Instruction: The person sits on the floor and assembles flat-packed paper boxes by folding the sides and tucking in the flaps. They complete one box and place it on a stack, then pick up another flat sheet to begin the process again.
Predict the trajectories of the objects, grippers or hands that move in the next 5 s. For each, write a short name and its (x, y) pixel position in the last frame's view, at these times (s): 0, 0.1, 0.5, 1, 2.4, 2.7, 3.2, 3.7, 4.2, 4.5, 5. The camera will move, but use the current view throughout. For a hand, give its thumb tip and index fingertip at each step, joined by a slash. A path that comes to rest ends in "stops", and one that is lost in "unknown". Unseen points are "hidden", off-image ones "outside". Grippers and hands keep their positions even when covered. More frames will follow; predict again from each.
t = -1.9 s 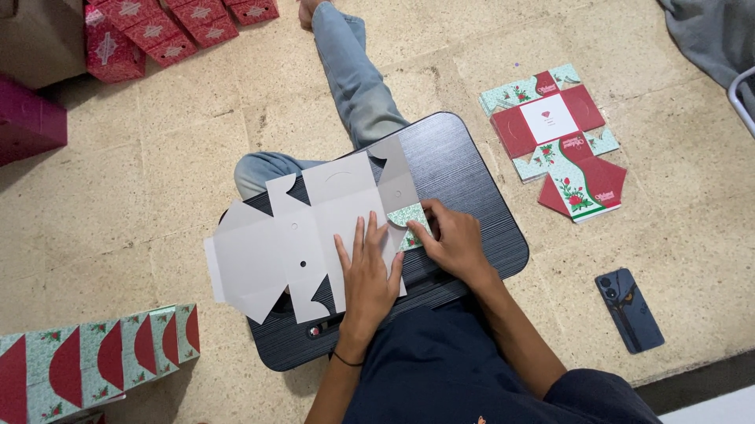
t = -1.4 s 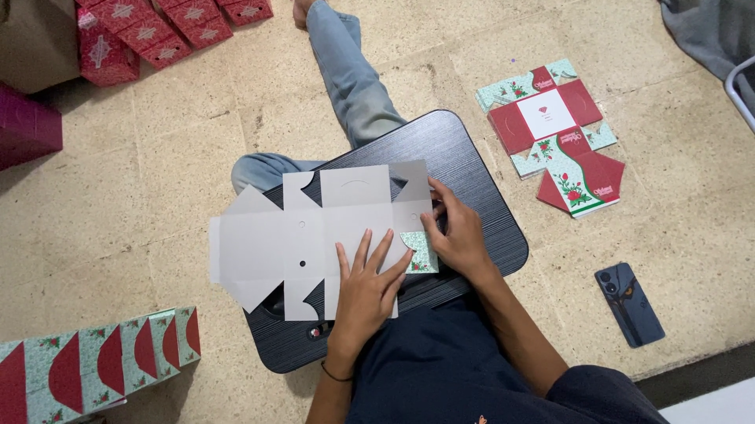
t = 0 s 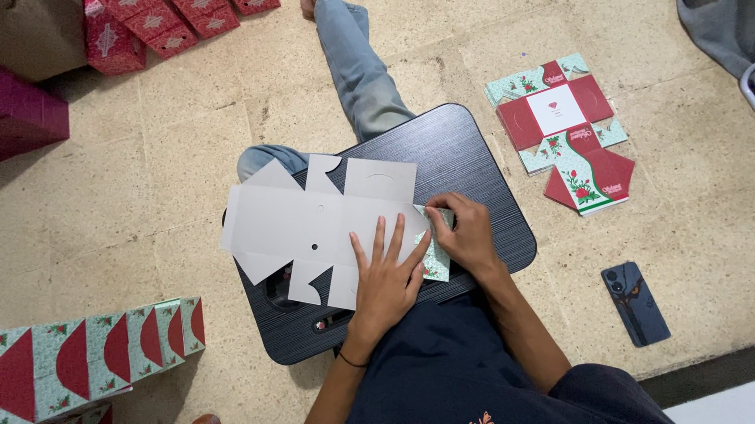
left hand: (422, 264)/(432, 233) (425, 267)/(436, 240) (429, 271)/(442, 245) (428, 271)/(439, 254) (407, 249)/(405, 224) (407, 251)/(408, 224) (405, 224)/(408, 202) (379, 211)/(382, 206) (349, 197)/(307, 144) (326, 196)/(303, 152) (317, 192)/(341, 192)
right hand: (426, 208)/(425, 208) (423, 208)/(423, 207) (422, 212)/(425, 211) (431, 208)/(413, 209) (417, 216)/(415, 205) (418, 218)/(417, 206) (418, 221)/(418, 212) stops

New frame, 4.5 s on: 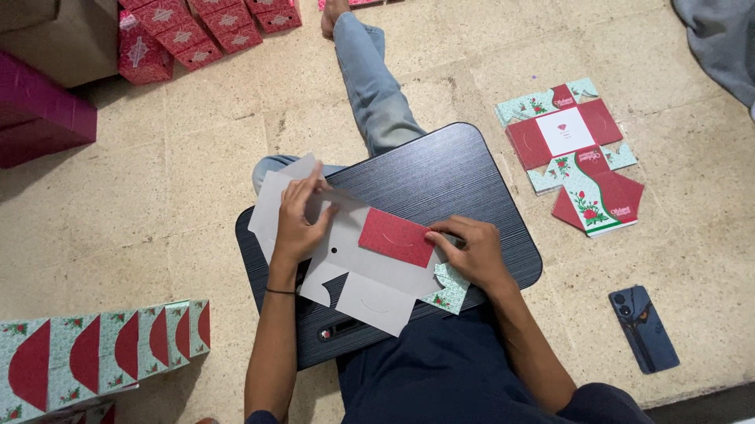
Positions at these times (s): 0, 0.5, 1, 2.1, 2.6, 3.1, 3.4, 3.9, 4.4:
flat paper box blank, white inside with red and green floral print: (356, 241) (359, 241) (357, 244) (386, 235) (424, 229) (457, 241) (466, 227) (466, 225) (468, 220)
left hand: (339, 206)/(319, 163) (330, 202)/(353, 203) (352, 209)/(351, 203) (339, 205)/(323, 176) (355, 218)/(337, 174) (388, 226)/(388, 211) (409, 240)/(406, 205) (390, 231)/(386, 209) (399, 234)/(386, 209)
right hand: (426, 232)/(425, 228) (427, 232)/(425, 229) (426, 234)/(425, 230) (484, 211)/(500, 178) (512, 185)/(542, 163) (396, 261)/(406, 219) (404, 252)/(401, 208) (397, 249)/(401, 209) (399, 248)/(403, 204)

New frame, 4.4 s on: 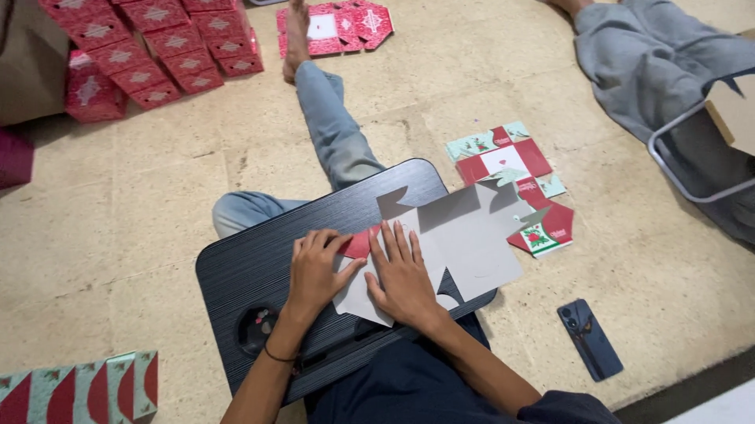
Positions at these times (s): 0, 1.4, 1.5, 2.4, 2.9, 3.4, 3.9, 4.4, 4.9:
left hand: (364, 262)/(351, 239) (343, 271)/(345, 250) (342, 269)/(345, 249) (340, 311)/(341, 305) (346, 307)/(349, 290) (354, 297)/(354, 295) (354, 282)/(343, 274) (357, 282)/(329, 236) (358, 284)/(331, 235)
right hand: (365, 275)/(367, 233) (357, 276)/(347, 241) (357, 276)/(348, 239) (375, 274)/(368, 236) (371, 268)/(363, 232) (370, 262)/(362, 234) (359, 278)/(359, 235) (368, 280)/(360, 238) (395, 273)/(364, 241)

